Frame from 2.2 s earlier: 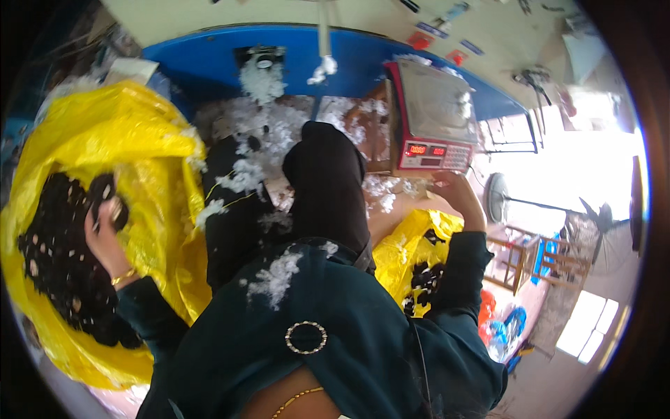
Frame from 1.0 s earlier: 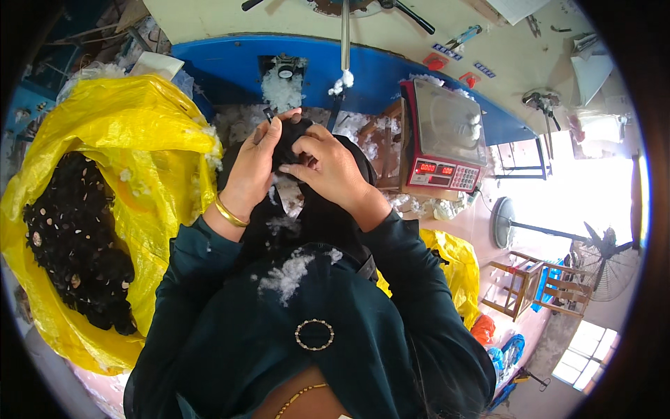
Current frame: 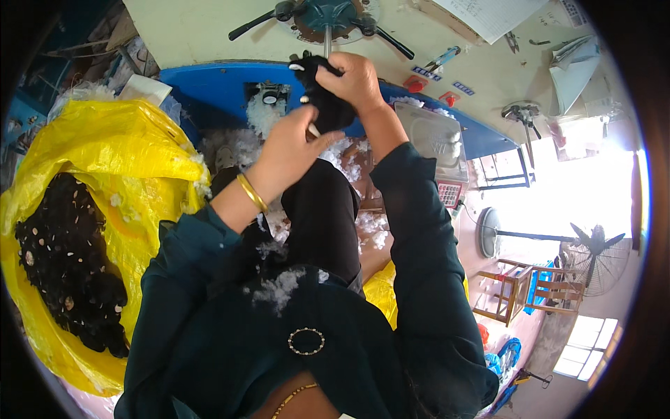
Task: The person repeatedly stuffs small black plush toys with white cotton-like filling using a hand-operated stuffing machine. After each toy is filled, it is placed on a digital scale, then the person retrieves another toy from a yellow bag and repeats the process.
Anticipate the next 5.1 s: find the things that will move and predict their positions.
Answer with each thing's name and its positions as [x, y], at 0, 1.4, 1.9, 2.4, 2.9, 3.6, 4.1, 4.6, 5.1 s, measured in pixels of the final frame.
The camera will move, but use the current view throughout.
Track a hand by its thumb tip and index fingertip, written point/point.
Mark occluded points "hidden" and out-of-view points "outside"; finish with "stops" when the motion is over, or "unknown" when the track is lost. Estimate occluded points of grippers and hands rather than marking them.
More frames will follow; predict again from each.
small black plush toy: [323, 94] [315, 109] [318, 96] [311, 119] [330, 131] [331, 118] [296, 105] [415, 152] [435, 153]
left hand: [337, 131]/[317, 119] [292, 103]/[306, 100] [327, 125]/[317, 108] [290, 115]/[297, 102] [318, 123]/[305, 115] [331, 115]/[316, 104] [283, 89]/[277, 89] [97, 183]/[96, 179] [90, 226]/[77, 233]
right hand: [318, 68]/[339, 69] [326, 81]/[341, 91] [326, 79]/[332, 81] [327, 91]/[341, 103] [334, 120]/[341, 97] [331, 129]/[336, 76] [287, 105]/[336, 65] [418, 141]/[421, 144] [468, 170]/[461, 179]

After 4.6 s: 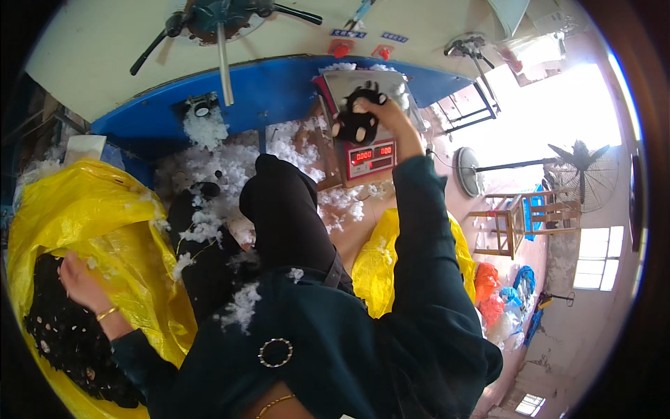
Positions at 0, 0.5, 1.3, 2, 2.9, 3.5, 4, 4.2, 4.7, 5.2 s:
small black plush toy: [357, 115] [380, 109] [339, 179] [295, 193] hidden hidden hidden hidden hidden hidden
small black plush toy: hidden hidden hidden hidden hidden [162, 236] [188, 212] [189, 190] [174, 125] [202, 129]
left hand: [70, 259]/[69, 255] [84, 298]/[76, 309] [66, 253]/[59, 250] [254, 220]/[248, 203] [101, 319]/[92, 320] [161, 262]/[153, 244] [160, 194]/[167, 181] [166, 171]/[183, 168] [158, 98]/[166, 93] [207, 133]/[207, 147]
right hand: [354, 104]/[360, 106] [419, 117]/[416, 128] [352, 172]/[333, 160] [276, 191]/[262, 178] [408, 203]/[407, 187] [170, 221]/[171, 213] [185, 218]/[190, 218] [197, 217]/[205, 201] [173, 106]/[177, 102] [197, 101]/[204, 99]

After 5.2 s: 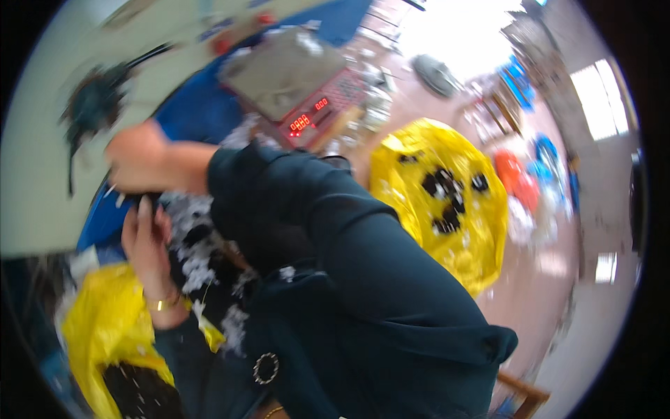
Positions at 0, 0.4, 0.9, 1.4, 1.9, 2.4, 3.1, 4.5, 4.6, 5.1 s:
small black plush toy: [141, 195] [137, 157] [128, 152] [124, 156] [152, 172] [147, 162] [150, 169] [159, 178] [159, 171] [166, 156]
left hand: [143, 198]/[151, 208] [166, 179]/[154, 182] [125, 164]/[140, 163] [132, 155]/[139, 158] [152, 184]/[149, 184] [168, 172]/[148, 160] [165, 187]/[150, 180] [129, 188]/[141, 176] [130, 177]/[143, 167] [154, 166]/[149, 158]
right hand: [126, 176]/[132, 169] [116, 139]/[126, 129] [110, 120]/[121, 113] [115, 134]/[130, 127] [135, 152]/[153, 143] [135, 143]/[145, 138] [130, 147]/[143, 139] [150, 182]/[130, 142] [149, 169]/[133, 137] [170, 165]/[156, 136]

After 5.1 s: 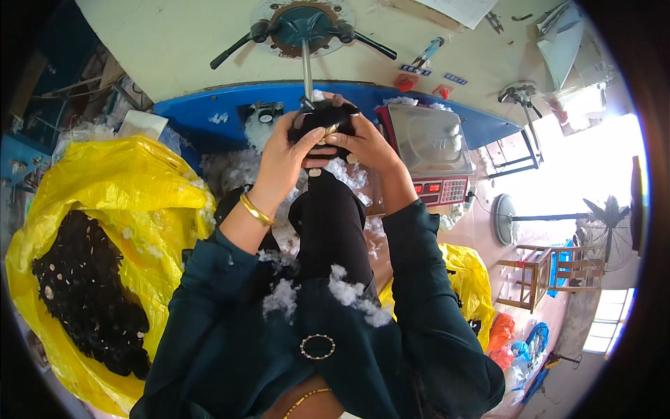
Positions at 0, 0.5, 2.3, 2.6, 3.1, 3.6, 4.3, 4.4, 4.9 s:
small black plush toy: [326, 128] [292, 124] [418, 144] [323, 186] hidden hidden hidden hidden hidden
small black plush toy: hidden hidden hidden hidden hidden [139, 283] [270, 190] [257, 200] [268, 200]
left hand: [318, 128]/[308, 115] [277, 118]/[274, 108] [262, 192]/[253, 165] [322, 217]/[312, 186] [145, 259]/[134, 259] [143, 286]/[130, 278] [282, 213]/[255, 172] [264, 195]/[254, 170] [255, 185]/[262, 165]
right hand: [323, 138]/[325, 104] [281, 132]/[313, 101] [424, 130]/[426, 137] [329, 184]/[324, 147] [448, 235]/[450, 215] [331, 211]/[321, 190] [262, 190]/[267, 182] [267, 187]/[266, 180] [272, 206]/[277, 198]

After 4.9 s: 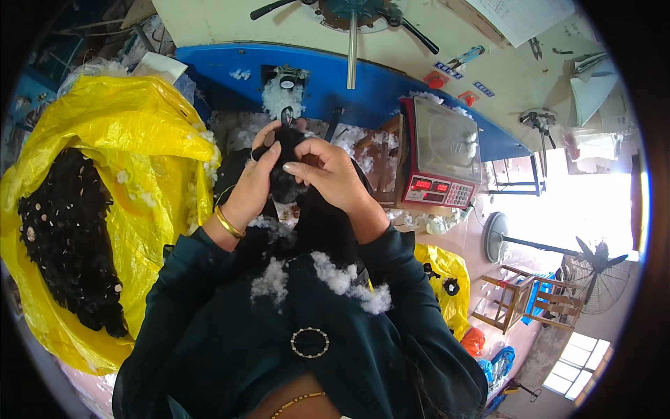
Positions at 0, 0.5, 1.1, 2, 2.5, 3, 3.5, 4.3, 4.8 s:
small black plush toy: [285, 162] [334, 131] [342, 73] [320, 75] [332, 102] [332, 76] [325, 82] [349, 117] [360, 112]
left hand: [275, 143]/[285, 125] [309, 108]/[327, 112] [347, 117]/[331, 96] [346, 90]/[335, 89] [319, 96]/[330, 87] [325, 106]/[329, 85] [334, 98]/[330, 70] [338, 107]/[330, 89] [366, 90]/[353, 86]
right hand: [288, 169]/[294, 162] [331, 110]/[352, 121] [344, 45]/[358, 53] [338, 48]/[356, 61] [345, 68]/[360, 81] [346, 56]/[353, 61] [346, 49]/[356, 61] [346, 112]/[359, 76] [362, 112]/[353, 62]

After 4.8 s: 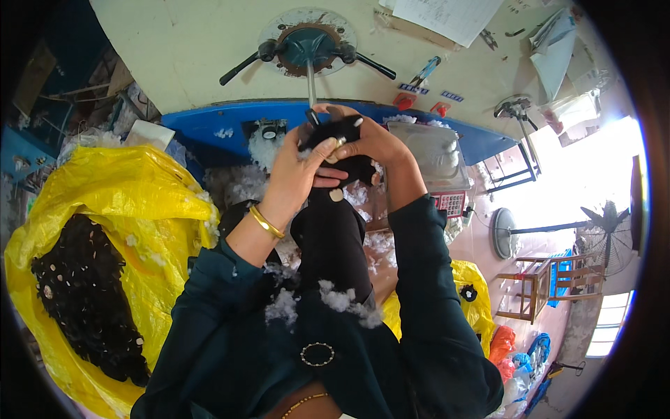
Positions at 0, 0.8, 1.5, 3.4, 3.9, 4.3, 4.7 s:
small black plush toy: [338, 152] [333, 143] [316, 140] [420, 164] [349, 242] hidden hidden
left hand: [331, 136]/[322, 132] [332, 135]/[327, 127] [307, 144]/[300, 128] [311, 268]/[320, 243] [313, 216]/[310, 208] [133, 265]/[117, 261] [127, 256]/[127, 260]
right hand: [333, 155]/[318, 110] [337, 143]/[333, 118] [312, 158]/[323, 117] [449, 155]/[448, 165] [353, 243]/[334, 213] [434, 247]/[435, 238] [396, 220]/[391, 205]

